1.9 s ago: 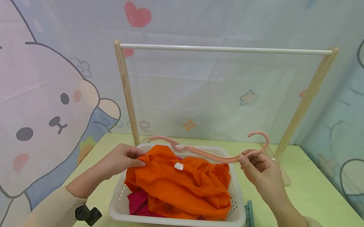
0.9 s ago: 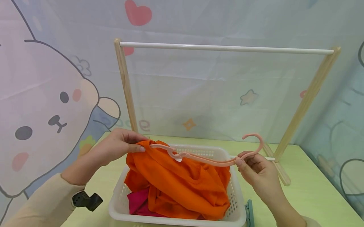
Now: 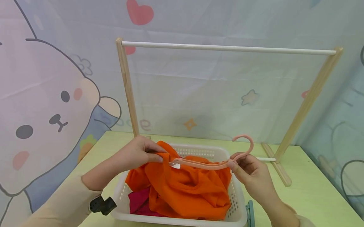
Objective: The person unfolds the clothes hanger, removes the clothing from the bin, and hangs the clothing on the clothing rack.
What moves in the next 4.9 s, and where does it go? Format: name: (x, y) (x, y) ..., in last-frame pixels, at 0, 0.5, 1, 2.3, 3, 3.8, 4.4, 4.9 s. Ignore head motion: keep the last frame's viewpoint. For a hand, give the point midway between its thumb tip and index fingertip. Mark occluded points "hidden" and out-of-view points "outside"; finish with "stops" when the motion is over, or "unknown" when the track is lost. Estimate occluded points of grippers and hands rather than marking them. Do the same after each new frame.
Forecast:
pink folding hanger: (227, 164) (224, 165) (219, 165) (213, 157) (202, 127) (200, 115) (192, 117) hidden
orange T-shirt: (185, 185) (185, 187) (187, 188) (187, 188) (182, 172) (182, 167) (180, 167) hidden
left hand: (165, 154) (172, 158) (182, 159) (206, 161) (196, 131) (194, 121) (187, 123) unknown
right hand: (225, 158) (222, 159) (215, 159) (208, 158) (213, 156) (217, 151) (218, 155) unknown

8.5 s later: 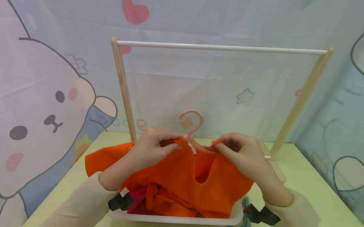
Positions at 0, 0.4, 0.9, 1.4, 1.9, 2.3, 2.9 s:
right hand: (211, 144) (210, 144) (207, 147) (207, 153) (208, 155) (213, 153) unknown

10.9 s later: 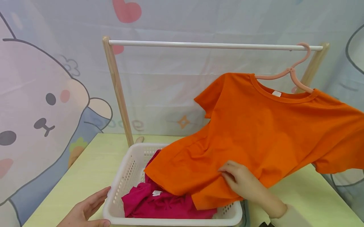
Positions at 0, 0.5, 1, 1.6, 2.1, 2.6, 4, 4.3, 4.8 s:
orange T-shirt: (251, 139) (262, 129) (276, 127) (283, 126) (279, 132) stops
right hand: (216, 170) (237, 143) (265, 127) (286, 128) (277, 146) (276, 154) (245, 186) (241, 193) (237, 201)

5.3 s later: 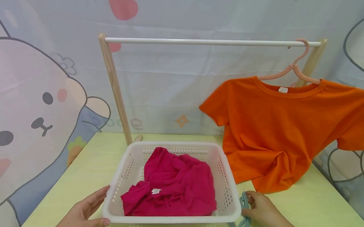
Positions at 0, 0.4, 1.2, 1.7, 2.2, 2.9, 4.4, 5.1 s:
teal folding hanger: (245, 211) (246, 210) (251, 197) (263, 170) (242, 158) (210, 166) (198, 184) (196, 179)
left hand: (115, 194) (113, 195) (113, 193) (115, 180) (136, 163) (179, 159) (193, 181) (183, 174)
right hand: (236, 198) (237, 196) (250, 179) (260, 154) (242, 143) (211, 150) (199, 156) (211, 153)

